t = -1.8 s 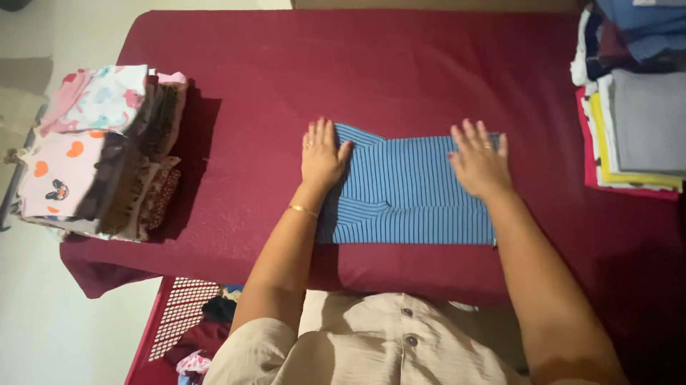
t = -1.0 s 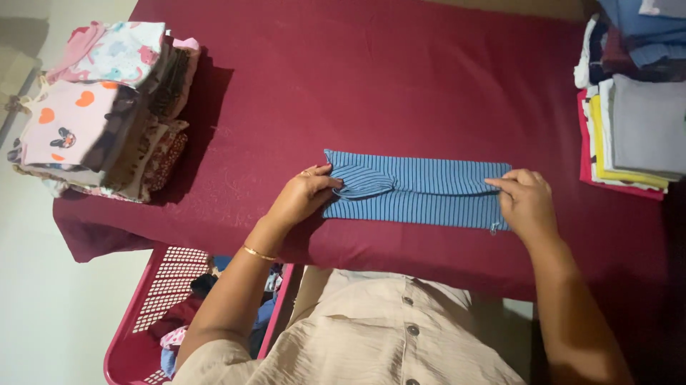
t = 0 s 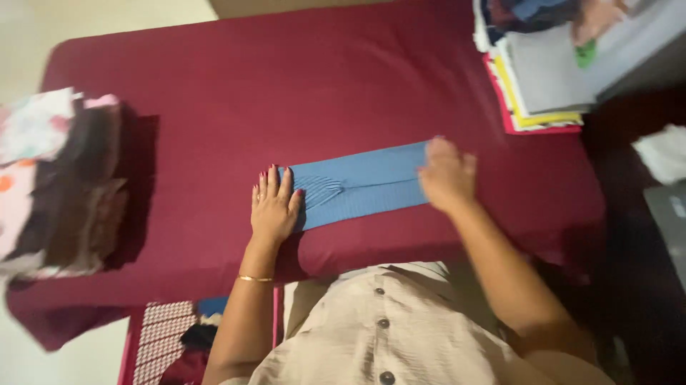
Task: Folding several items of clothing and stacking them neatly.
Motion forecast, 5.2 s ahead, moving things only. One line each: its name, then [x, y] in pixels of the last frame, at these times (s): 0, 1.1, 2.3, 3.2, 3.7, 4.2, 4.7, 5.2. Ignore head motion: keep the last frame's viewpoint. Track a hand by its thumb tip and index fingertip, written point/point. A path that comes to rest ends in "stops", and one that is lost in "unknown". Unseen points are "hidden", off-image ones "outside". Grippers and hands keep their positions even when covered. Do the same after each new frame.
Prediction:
blue striped shirt: [359, 185] [359, 185] [359, 185] [324, 191] [322, 194] [322, 194] [347, 111] [353, 160]
left hand: [297, 192]/[284, 170] [358, 184]/[345, 159] [400, 188]/[387, 158] [305, 187]/[306, 174] [345, 187]/[337, 167] [289, 190]/[276, 168] [278, 190]/[260, 168] [274, 177]/[271, 161]
right hand: [420, 169]/[433, 143] [409, 171]/[419, 144] [431, 170]/[452, 144] [340, 171]/[332, 153] [339, 194]/[331, 169] [346, 178]/[348, 152] [353, 113]/[340, 103] [346, 236]/[330, 229]

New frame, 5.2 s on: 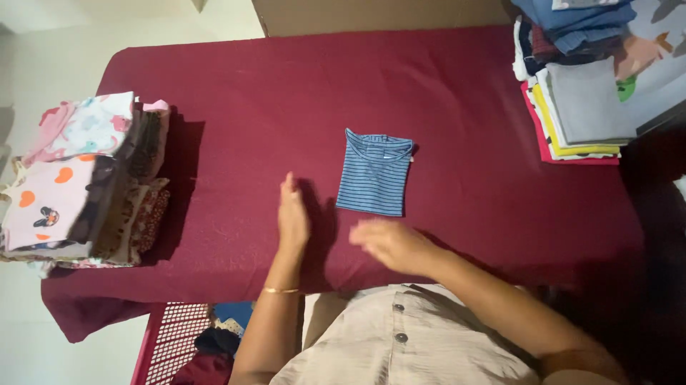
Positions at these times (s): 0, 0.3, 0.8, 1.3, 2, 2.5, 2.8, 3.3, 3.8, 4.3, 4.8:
blue striped shirt: [375, 175] [375, 175] [378, 179] [367, 163] [392, 192] [404, 196] [402, 191] [338, 130] [24, 77] [88, 135] [88, 135]
left hand: [299, 186]/[296, 170] [379, 173]/[366, 149] [358, 175]/[333, 151] [358, 170]/[337, 148] [418, 195]/[419, 177] [392, 181]/[386, 159] [371, 176]/[359, 152] [278, 191]/[253, 172] [266, 205]/[236, 195] [264, 207]/[235, 195] [255, 215]/[225, 199]
right hand: [367, 248]/[352, 239] [374, 173]/[375, 153] [416, 135]/[422, 116] [397, 176]/[381, 183] [426, 178]/[431, 157] [428, 179]/[435, 161] [432, 177]/[428, 176] [350, 99]/[339, 104] [69, 59]/[65, 49] [230, 136]/[231, 109] [438, 135]/[461, 114]

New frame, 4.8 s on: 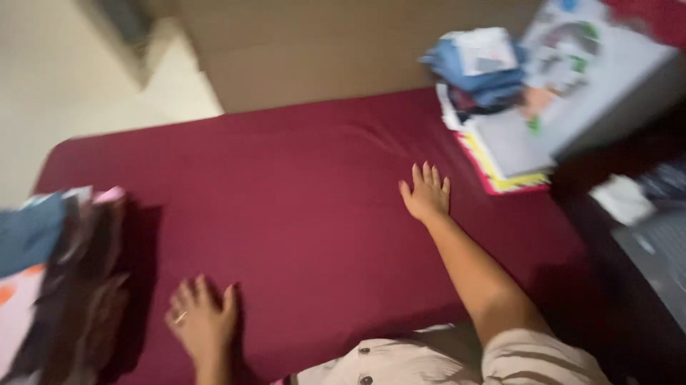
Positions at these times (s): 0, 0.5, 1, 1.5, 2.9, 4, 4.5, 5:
pale gray T-shirt: [512, 142] [512, 142] [526, 141] [458, 178] [416, 232] [526, 136] [372, 239] [370, 238]
left hand: [230, 289]/[195, 276] [401, 253]/[381, 222] [403, 248]/[383, 218] [427, 236]/[387, 194] [283, 221]/[294, 208] [372, 56]/[380, 65] [295, 202]/[291, 184] [305, 188]/[295, 168]
right hand: [402, 183]/[419, 163] [486, 197]/[484, 193] [488, 138]/[502, 133] [479, 172]/[475, 164] [499, 144]/[493, 139] [576, 167]/[580, 142] [346, 321]/[333, 310] [393, 173]/[399, 170]

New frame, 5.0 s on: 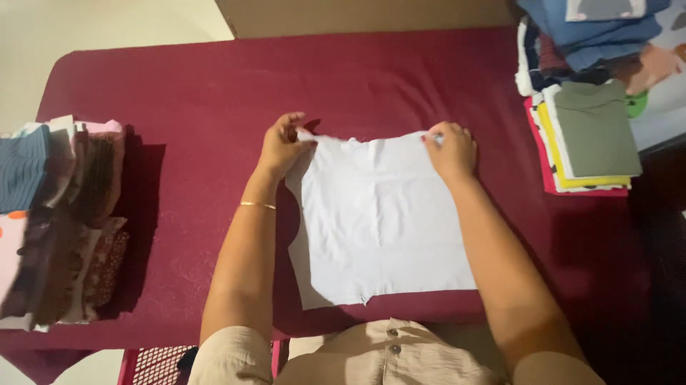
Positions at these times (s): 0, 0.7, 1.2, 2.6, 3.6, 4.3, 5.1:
pale gray T-shirt: [381, 217] [379, 199] [379, 199] [389, 220] [388, 214] [398, 223] [392, 232]
left hand: [314, 142]/[305, 116] [352, 161]/[340, 137] [303, 161]/[271, 139] [313, 299]/[321, 291] [342, 249]/[321, 218] [329, 308]/[327, 303] [371, 228]/[357, 197]
right hand: [425, 136]/[433, 133] [359, 163]/[365, 132] [435, 152]/[460, 128] [485, 264]/[474, 262] [440, 237]/[460, 207] [489, 262]/[501, 265] [383, 224]/[387, 192]

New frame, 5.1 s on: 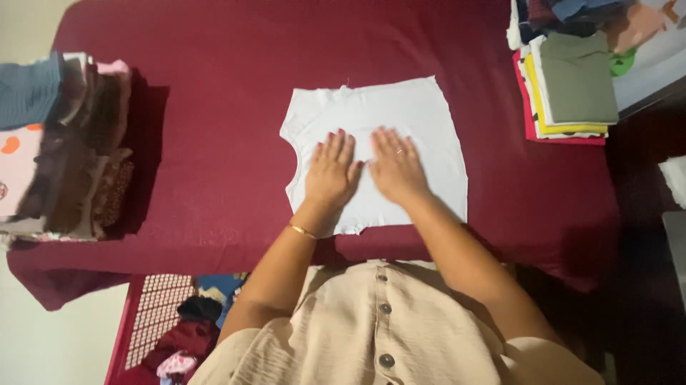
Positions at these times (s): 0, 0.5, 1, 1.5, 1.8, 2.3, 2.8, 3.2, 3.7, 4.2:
left hand: [360, 162]/[348, 135] [310, 152]/[295, 135] [353, 132]/[345, 108] [315, 103]/[299, 99] [313, 89]/[313, 84] [334, 122]/[325, 102] [306, 113]/[285, 91] [363, 153]/[346, 127] [309, 176]/[283, 152] [372, 191]/[365, 158]
right hand: [371, 160]/[376, 132] [446, 137]/[469, 113] [369, 128]/[372, 100] [424, 109]/[441, 82] [369, 134]/[372, 106] [321, 152]/[305, 114] [415, 112]/[435, 83] [362, 163]/[359, 135] [416, 157]/[436, 126] [357, 188]/[359, 153]

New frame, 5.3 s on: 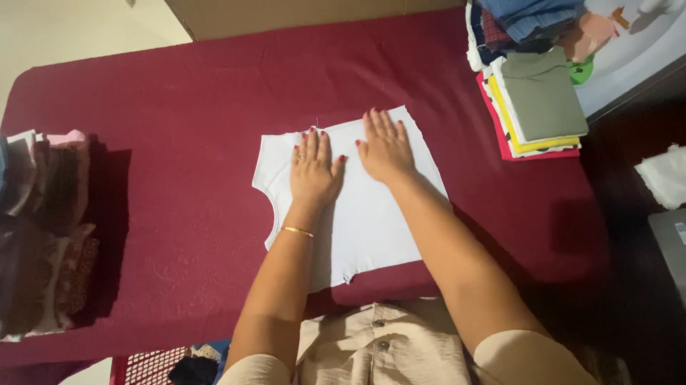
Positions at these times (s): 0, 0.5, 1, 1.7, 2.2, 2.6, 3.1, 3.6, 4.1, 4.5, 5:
left hand: [342, 156]/[321, 132] [276, 145]/[258, 138] [282, 141]/[272, 142] [335, 184]/[325, 155] [333, 246]/[325, 211] [368, 238]/[365, 203] [449, 257]/[462, 220] [348, 228]/[342, 199] [335, 244]/[314, 215] [332, 164]/[312, 138] [287, 155]/[270, 132]
right hand: [358, 141]/[367, 112] [341, 172]/[348, 139] [292, 193]/[280, 167] [296, 324]/[296, 308] [349, 254]/[342, 227] [377, 301]/[371, 314] [358, 246]/[352, 261] [353, 222]/[347, 194] [365, 220]/[375, 185] [345, 159]/[348, 130] [366, 161]/[379, 132]

